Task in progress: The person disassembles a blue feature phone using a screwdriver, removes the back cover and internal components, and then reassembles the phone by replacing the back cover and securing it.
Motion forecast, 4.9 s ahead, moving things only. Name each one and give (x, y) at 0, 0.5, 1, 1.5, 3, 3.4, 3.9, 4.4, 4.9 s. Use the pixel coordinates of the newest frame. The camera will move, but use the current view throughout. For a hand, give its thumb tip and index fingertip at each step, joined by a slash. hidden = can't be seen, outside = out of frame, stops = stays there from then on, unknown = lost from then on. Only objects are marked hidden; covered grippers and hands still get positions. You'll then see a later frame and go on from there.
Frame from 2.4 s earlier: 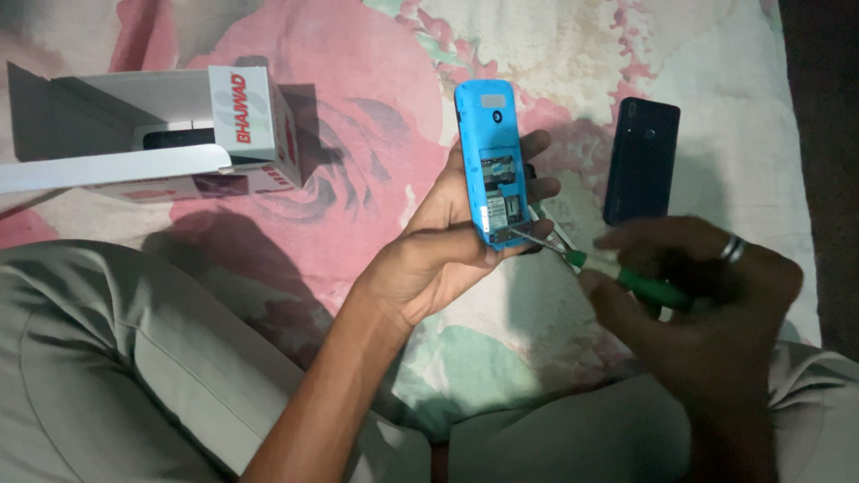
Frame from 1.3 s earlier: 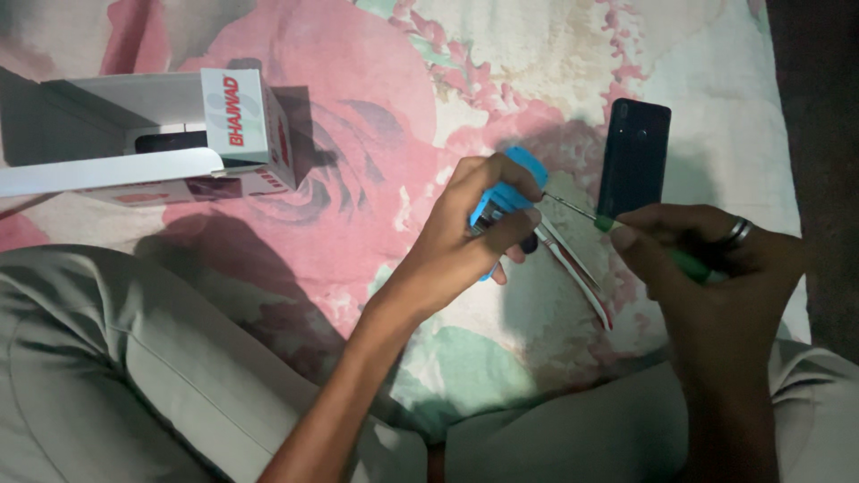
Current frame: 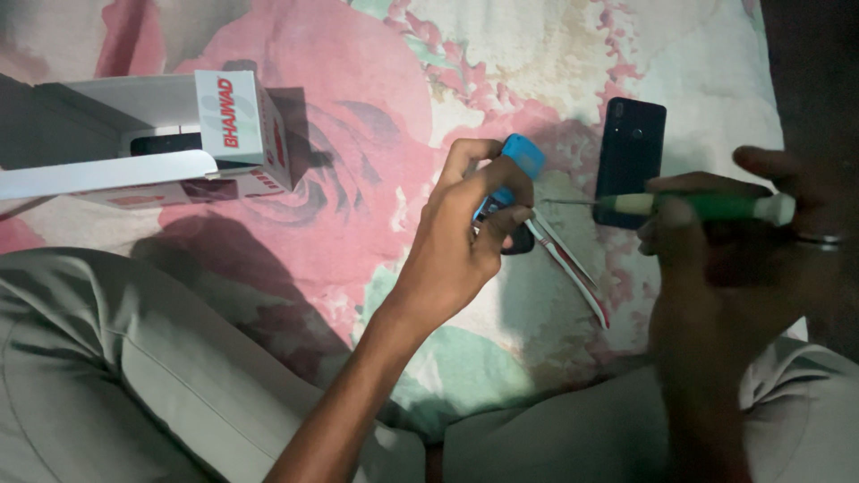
blue feature phone: (503, 192) (504, 191) (505, 197) (510, 199) (519, 204) (516, 205) (520, 222) stops
green-handled screwdriver: (666, 205) (650, 209) (645, 208) (646, 208) (615, 220) (609, 229) (616, 231) (622, 232) (619, 225)
left hand: (512, 212)/(524, 203) (520, 213)/(526, 204) (525, 217)/(527, 205) (527, 237)/(538, 194) (520, 271)/(531, 135) (519, 273)/(528, 135) (515, 277)/(534, 149) (469, 161)/(534, 152) (458, 150)/(532, 149)
right hand: (664, 202)/(737, 167) (646, 206)/(710, 178) (625, 211)/(699, 166) (622, 208)/(707, 174) (580, 227)/(660, 200) (579, 222)/(637, 207) (605, 218)/(655, 211) (616, 221)/(664, 220) (620, 217)/(661, 208)

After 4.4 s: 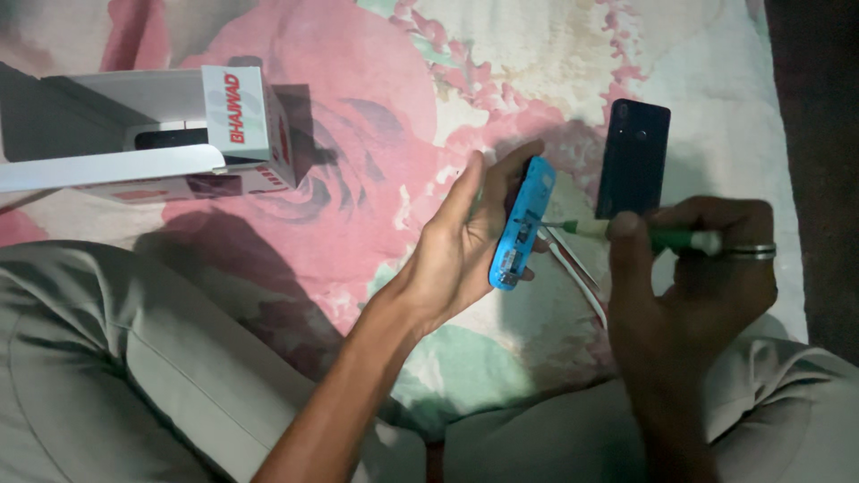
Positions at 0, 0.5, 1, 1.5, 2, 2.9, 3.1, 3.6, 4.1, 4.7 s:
blue feature phone: (522, 223) (517, 221) (505, 224) (485, 233) (473, 240) (466, 248) (465, 247) stops
green-handled screwdriver: (625, 233) (622, 226) (599, 223) (568, 218) (551, 221) (542, 227) (540, 229) (536, 229) (535, 234) (532, 239)
left hand: (473, 160)/(537, 152) (462, 149)/(535, 149) (458, 152)/(513, 158) (457, 158)/(516, 176) (450, 165)/(489, 186) (454, 176)/(484, 201) (453, 175)/(482, 201) (457, 178)/(477, 209) (452, 182)/(474, 217) (454, 185)/(474, 216)
right hand: (619, 222)/(668, 221) (623, 218)/(665, 210) (599, 212)/(631, 206) (578, 216)/(601, 209) (559, 211)/(576, 205) (543, 218)/(551, 213) (544, 216)/(545, 213) (534, 225)/(534, 213) (533, 230)/(530, 221) (533, 227)/(527, 221)

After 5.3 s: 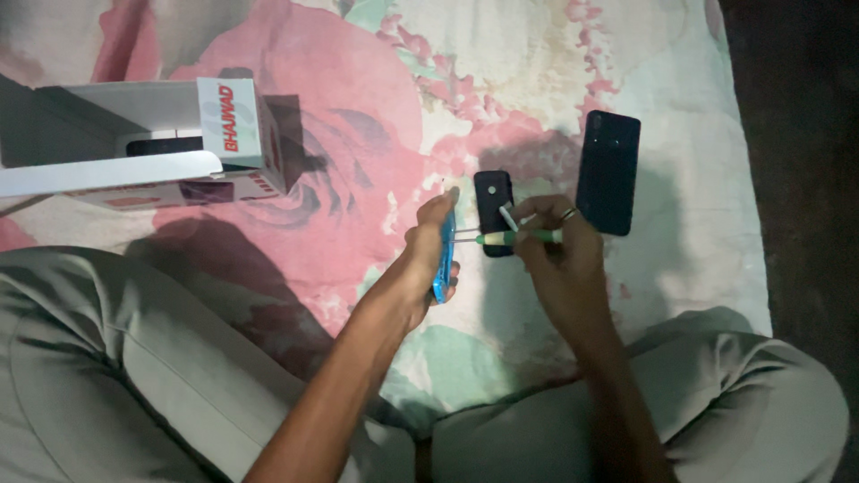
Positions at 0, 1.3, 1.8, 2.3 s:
blue feature phone: (444, 252) (446, 228) (442, 218) (447, 201)
green-handled screwdriver: (517, 237) (548, 224) (546, 222) (515, 238)
left hand: (446, 193)/(452, 208) (437, 194)/(445, 189) (429, 188)/(447, 193) (398, 168)/(449, 173)
right hand: (520, 231)/(516, 220) (543, 218)/(539, 216) (568, 214)/(557, 214) (527, 231)/(526, 233)

